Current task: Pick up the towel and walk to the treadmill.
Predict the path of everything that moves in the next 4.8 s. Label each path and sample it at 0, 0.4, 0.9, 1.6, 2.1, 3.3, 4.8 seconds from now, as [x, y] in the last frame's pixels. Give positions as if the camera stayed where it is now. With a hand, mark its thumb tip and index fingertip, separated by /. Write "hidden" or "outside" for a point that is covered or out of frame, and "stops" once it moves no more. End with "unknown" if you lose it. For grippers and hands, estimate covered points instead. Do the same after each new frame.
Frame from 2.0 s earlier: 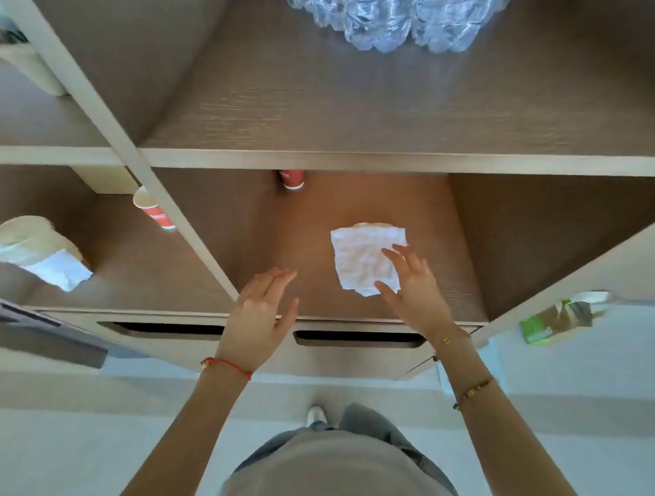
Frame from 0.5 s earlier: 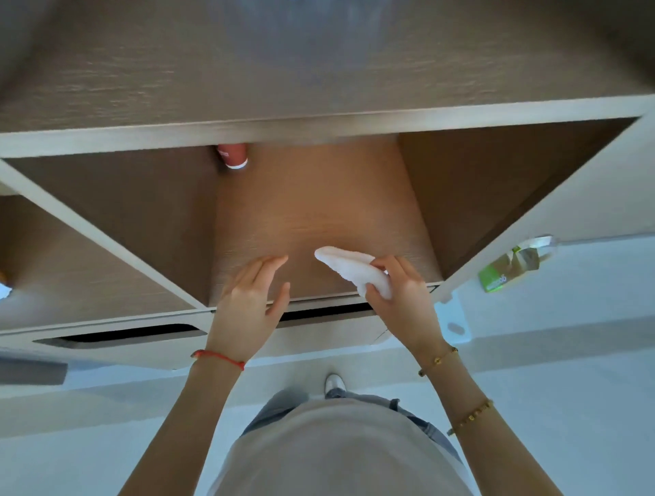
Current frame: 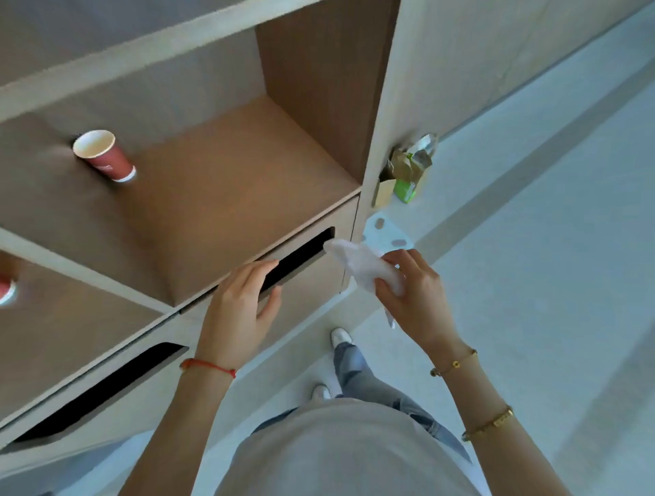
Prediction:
white towel: [365, 267] [482, 348] outside outside outside outside hidden
left hand: [274, 290]/[275, 266] [376, 319]/[381, 294] [635, 382]/[653, 363] outside outside outside unknown
right hand: [382, 281]/[384, 265] [493, 371]/[499, 357] outside outside outside outside unknown

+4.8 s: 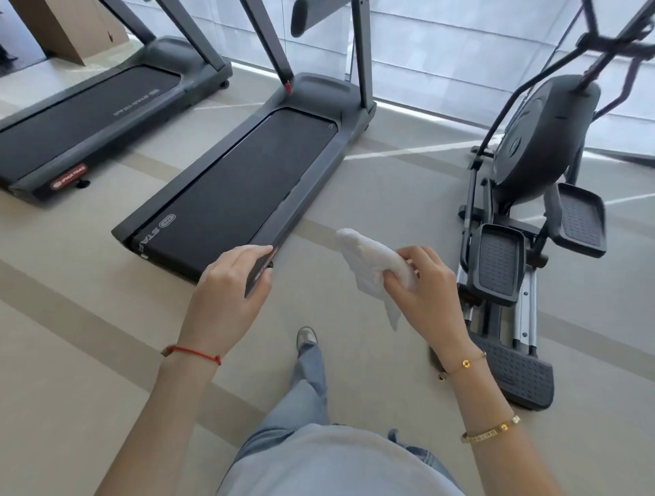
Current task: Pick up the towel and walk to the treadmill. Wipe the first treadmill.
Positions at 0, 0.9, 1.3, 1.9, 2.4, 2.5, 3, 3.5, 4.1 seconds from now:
white towel: [376, 265] [363, 80] [365, 23] outside outside outside outside outside outside
left hand: [263, 273]/[268, 253] [308, 71]/[310, 63] [324, 23]/[322, 15] outside outside outside/[297, 0] outside/[294, 1] [302, 0]/[292, 1] [301, 18]/[292, 10]
right hand: [389, 272]/[392, 263] [372, 85]/[373, 79] [373, 25]/[374, 23] outside outside outside outside outside outside/[294, 2]

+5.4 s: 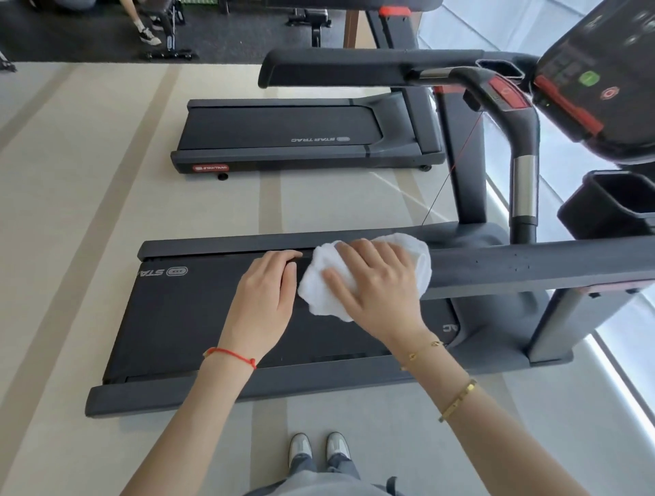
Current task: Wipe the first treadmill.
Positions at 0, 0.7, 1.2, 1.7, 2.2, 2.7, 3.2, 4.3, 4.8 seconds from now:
white towel: [363, 276] [436, 272] [423, 273] [443, 272] [402, 271] [428, 273] [500, 268] [573, 261] [588, 259]
left hand: [287, 266]/[299, 257] [289, 265]/[299, 256] [288, 264]/[300, 254] [289, 264]/[300, 253] [288, 264]/[300, 254] [295, 263]/[303, 259] [404, 261]/[403, 254] [469, 246]/[467, 252] [475, 246]/[468, 252]
right hand: [333, 262]/[342, 252] [417, 246]/[419, 256] [408, 241]/[412, 265] [429, 239]/[431, 262] [387, 243]/[397, 267] [411, 248]/[409, 256] [485, 253]/[479, 242] [559, 240]/[549, 243] [575, 238]/[563, 243]

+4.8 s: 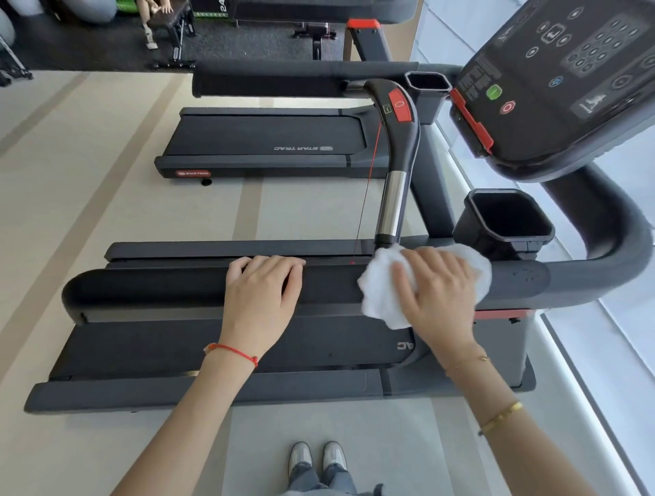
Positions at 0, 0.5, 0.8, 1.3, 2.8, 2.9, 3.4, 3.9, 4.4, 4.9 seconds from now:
white towel: [423, 283] [419, 284] [379, 288] [398, 287] [379, 286] [385, 286] [346, 286] [307, 289] [201, 290] [203, 288]
left hand: [291, 264]/[301, 269] [291, 265]/[300, 270] [291, 265]/[299, 270] [310, 268]/[313, 267] [306, 268]/[307, 272] [292, 269]/[294, 270] [255, 270]/[264, 269] [216, 267]/[225, 268] [100, 273]/[120, 268] [66, 285]/[88, 266]
right hand: [406, 260]/[405, 264] [408, 258]/[406, 268] [354, 274]/[360, 261] [379, 267]/[382, 262] [339, 275]/[352, 259] [353, 275]/[358, 260] [321, 266]/[331, 265] [262, 279]/[283, 263] [153, 263]/[191, 276] [187, 262]/[198, 277]

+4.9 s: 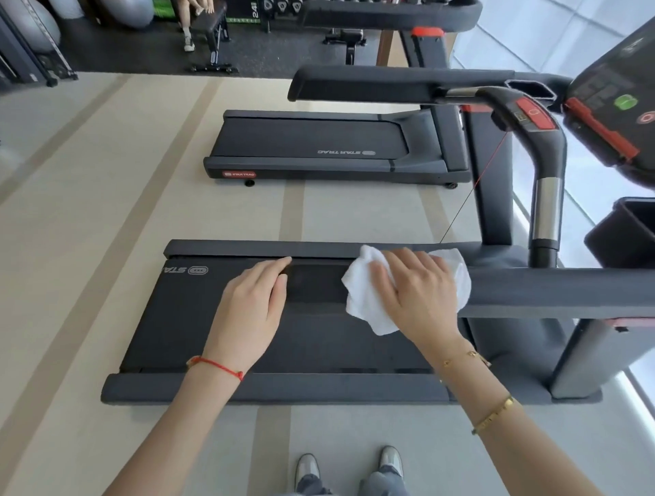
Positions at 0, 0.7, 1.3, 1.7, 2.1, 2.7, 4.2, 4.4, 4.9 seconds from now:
white towel: [404, 286] [457, 290] [608, 293] outside outside outside outside outside outside
left hand: [279, 279]/[287, 262] [322, 274]/[325, 265] [492, 273]/[479, 269] [610, 275]/[589, 273] [653, 265]/[630, 260] [647, 223]/[618, 197] stops
right hand: [391, 261]/[391, 276] [445, 268]/[438, 263] [601, 274]/[581, 265] outside outside outside outside/[652, 197] [643, 210]/[619, 192] outside/[639, 191]

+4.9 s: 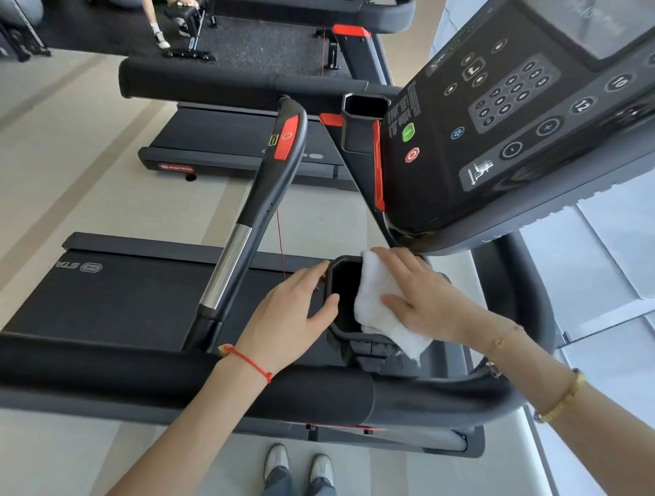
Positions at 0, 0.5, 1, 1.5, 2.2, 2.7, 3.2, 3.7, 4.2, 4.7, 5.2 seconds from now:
white towel: [389, 302] [385, 304] [396, 314] [370, 294] [370, 296] [365, 299] [396, 316] [393, 311] [366, 295] [392, 312] [395, 310]
right hand: [384, 293]/[373, 246] [382, 292]/[372, 243] [391, 302]/[408, 300] [350, 275]/[336, 251] [358, 273]/[348, 250] [345, 274]/[325, 245] [393, 299]/[410, 275] [390, 289]/[401, 278] [354, 271]/[344, 249] [389, 292]/[403, 260] [390, 286]/[407, 287]

